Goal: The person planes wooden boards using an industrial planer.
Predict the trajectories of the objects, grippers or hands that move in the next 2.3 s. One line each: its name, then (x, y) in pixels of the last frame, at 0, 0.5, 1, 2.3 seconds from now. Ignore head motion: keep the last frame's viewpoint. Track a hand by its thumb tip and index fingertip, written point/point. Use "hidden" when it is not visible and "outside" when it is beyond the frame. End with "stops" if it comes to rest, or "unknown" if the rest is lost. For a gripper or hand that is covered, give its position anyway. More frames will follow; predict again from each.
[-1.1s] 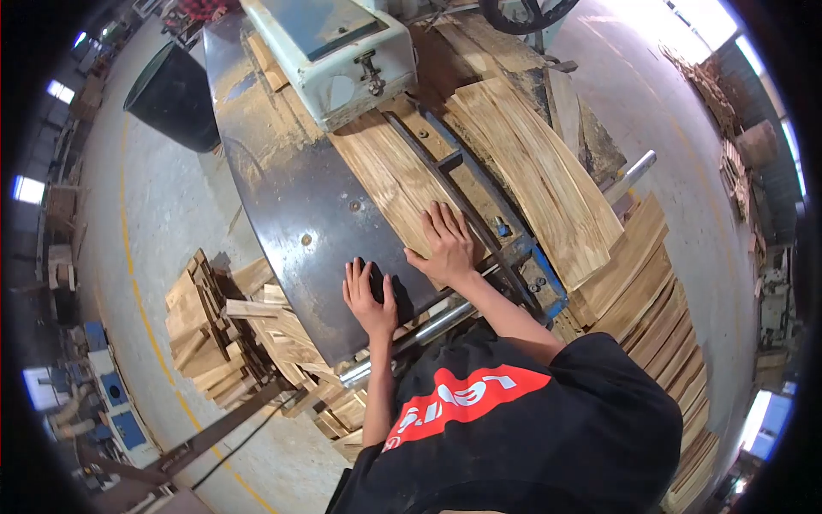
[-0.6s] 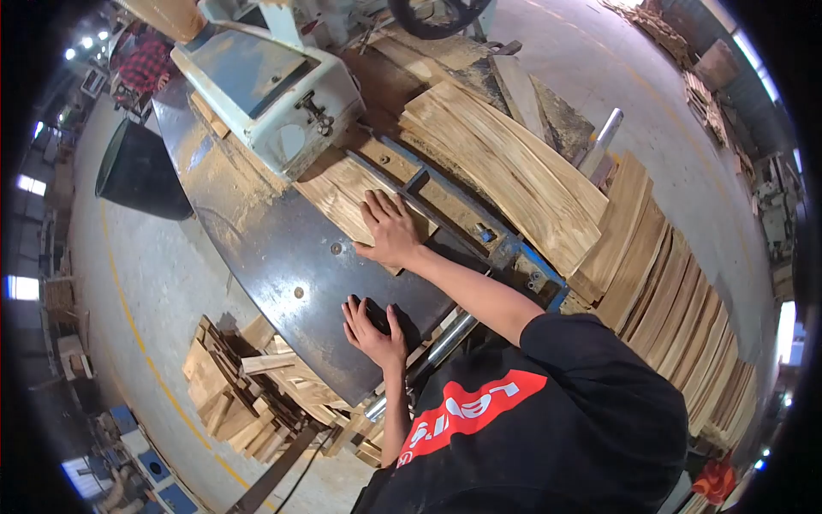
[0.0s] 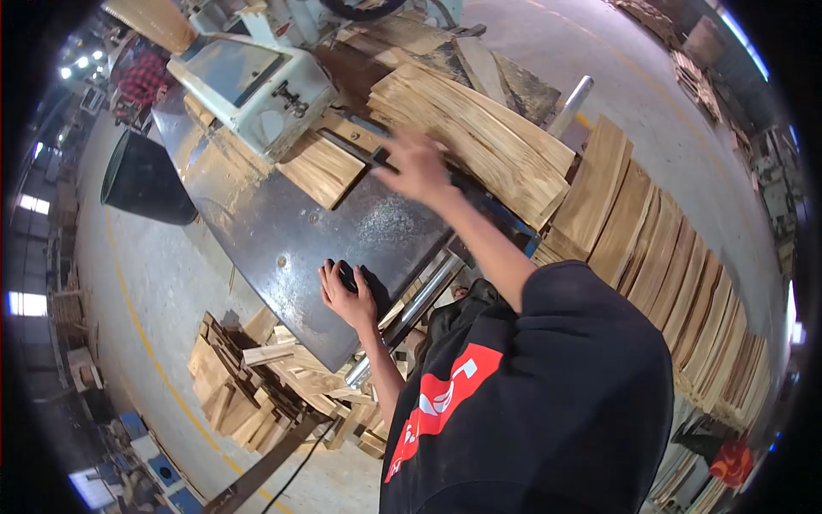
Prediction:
light wooden board: (475, 137) (468, 123) (422, 193) (370, 221)
right hand: (376, 175)/(386, 140) (479, 179)/(492, 127) (468, 180)/(399, 218) (425, 295)/(405, 261)

